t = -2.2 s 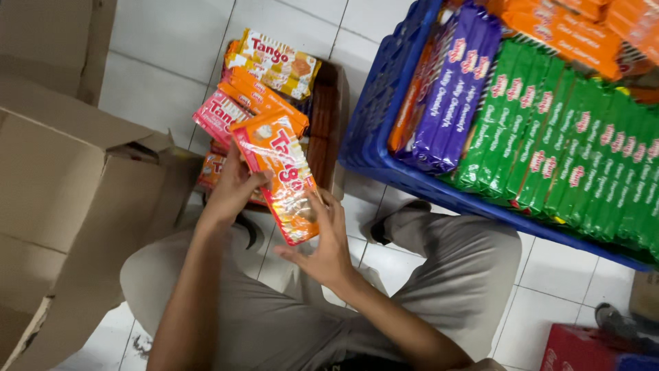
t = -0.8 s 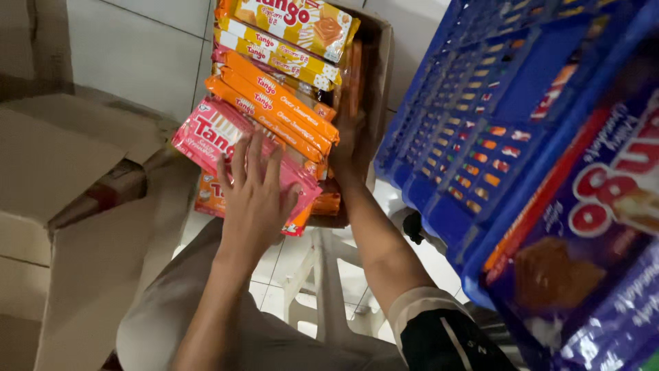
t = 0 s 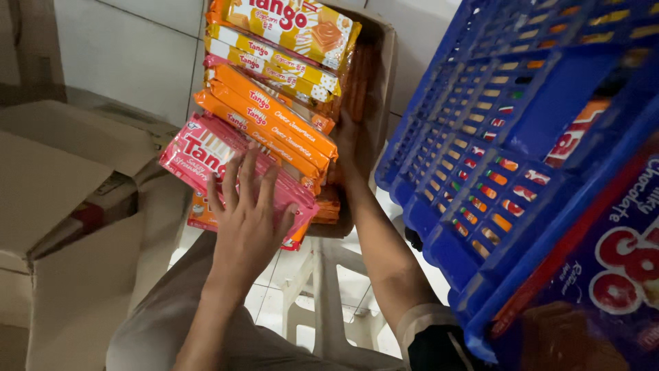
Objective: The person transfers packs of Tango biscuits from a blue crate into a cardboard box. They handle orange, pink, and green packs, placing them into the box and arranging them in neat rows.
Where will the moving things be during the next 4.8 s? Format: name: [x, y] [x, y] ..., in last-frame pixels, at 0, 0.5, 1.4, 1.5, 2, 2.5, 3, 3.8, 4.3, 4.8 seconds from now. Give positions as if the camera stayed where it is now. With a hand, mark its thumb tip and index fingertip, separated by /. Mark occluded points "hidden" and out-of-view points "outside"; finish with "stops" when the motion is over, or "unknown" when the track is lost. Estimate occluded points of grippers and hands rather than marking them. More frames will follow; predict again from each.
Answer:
orange Tango wafer pack: [355, 88] [354, 89] hidden hidden hidden [333, 67] stops
bunch of yellow Tango packs: [283, 41] [283, 41] [258, 28] [254, 29] [255, 47] [366, 57] [359, 97] [358, 70] [357, 65] [335, 99]
right hand: [325, 122]/[328, 112] [343, 113]/[353, 99] [301, 97]/[304, 28] [287, 96]/[305, 23] [289, 96]/[299, 47] [349, 98]/[390, 77] [370, 112]/[391, 97] [352, 84]/[368, 66] [338, 76]/[367, 57] [334, 128]/[328, 136]

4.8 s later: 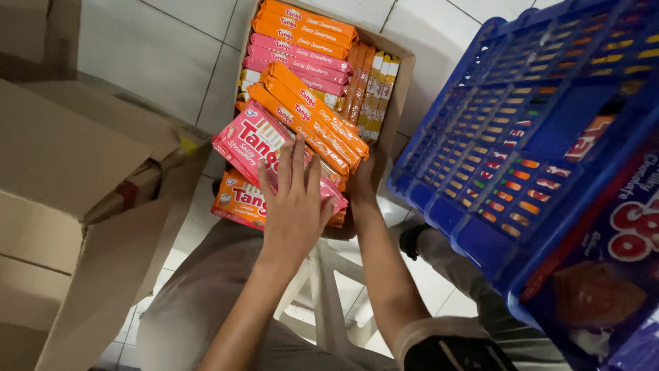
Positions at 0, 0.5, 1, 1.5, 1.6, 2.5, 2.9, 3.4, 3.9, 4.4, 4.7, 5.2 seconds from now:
bunch of orange Tango packs: [310, 116] [310, 116] [306, 114] [368, 137] [378, 169] [351, 154] [357, 162] [354, 163] [350, 168] [351, 162] [354, 160] hidden
right hand: [363, 132]/[352, 140] [361, 127]/[341, 136] [324, 156]/[361, 110] [346, 191]/[383, 166] [359, 206]/[389, 187] [347, 197]/[359, 185] [338, 203]/[360, 184] [346, 196]/[347, 199] [336, 212]/[344, 203] [337, 189]/[348, 183] [325, 171]/[334, 166] [338, 165]/[342, 158]

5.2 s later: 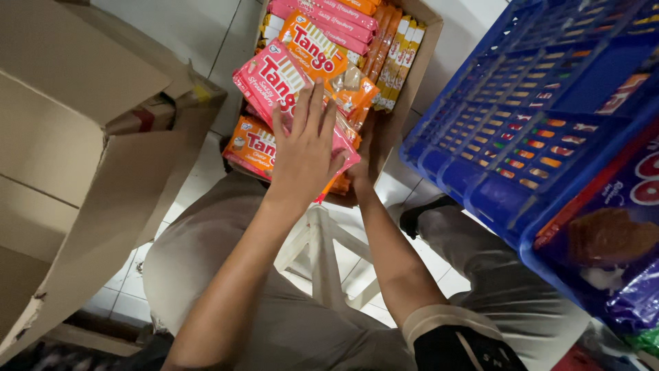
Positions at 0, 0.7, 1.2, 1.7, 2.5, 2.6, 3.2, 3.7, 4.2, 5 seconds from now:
bunch of pink Tango packs: [295, 107] [298, 112] [299, 121] [360, 159] [382, 133] [381, 133] [384, 134] [387, 123] stops
left hand: [347, 159]/[334, 109] [299, 121]/[241, 76] [288, 140]/[245, 117] [332, 173]/[327, 144] [325, 167]/[313, 134] [325, 167]/[313, 133] [328, 170]/[316, 136] [331, 170]/[316, 138] [336, 171]/[318, 140] [337, 174]/[317, 141]
right hand: [349, 133]/[353, 127] [385, 139]/[389, 130] [311, 178]/[326, 152] [358, 191]/[404, 163] [356, 158]/[390, 143] [355, 154]/[388, 138] [367, 155]/[389, 143] [374, 147]/[384, 138] [361, 158]/[384, 142] [355, 161]/[373, 152]

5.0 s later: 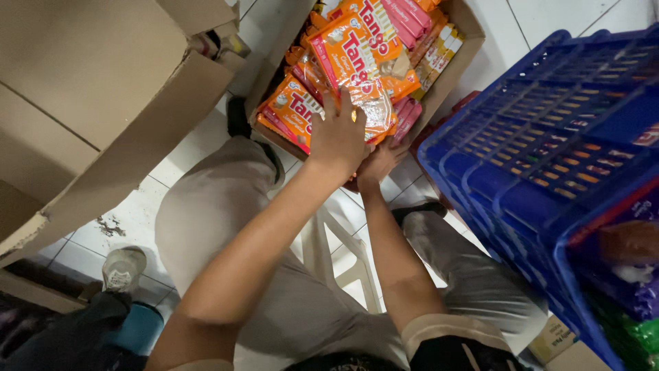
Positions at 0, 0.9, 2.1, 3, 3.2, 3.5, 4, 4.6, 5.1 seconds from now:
bunch of pink Tango packs: [404, 122] [405, 126] [399, 125] [403, 117] [404, 114] [410, 110] [395, 151] stops
stack of orange Tango packs: [352, 78] [352, 78] [352, 78] [352, 78] [352, 78] [352, 78] [347, 77] [367, 79] [406, 99]
left hand: [373, 154]/[358, 117] [371, 157]/[355, 120] [373, 163]/[359, 125] [376, 162]/[362, 122] [375, 162]/[362, 120] [373, 163]/[362, 118] [357, 153]/[347, 111] [370, 100]/[315, 62] [414, 102]/[414, 99]
right hand: [369, 149]/[390, 144] [387, 140]/[407, 149] [392, 129]/[411, 112] [375, 131]/[394, 119] [371, 133]/[388, 122] [367, 134]/[379, 126] [404, 121]/[403, 116] [375, 137]/[382, 131] [397, 149]/[442, 107]

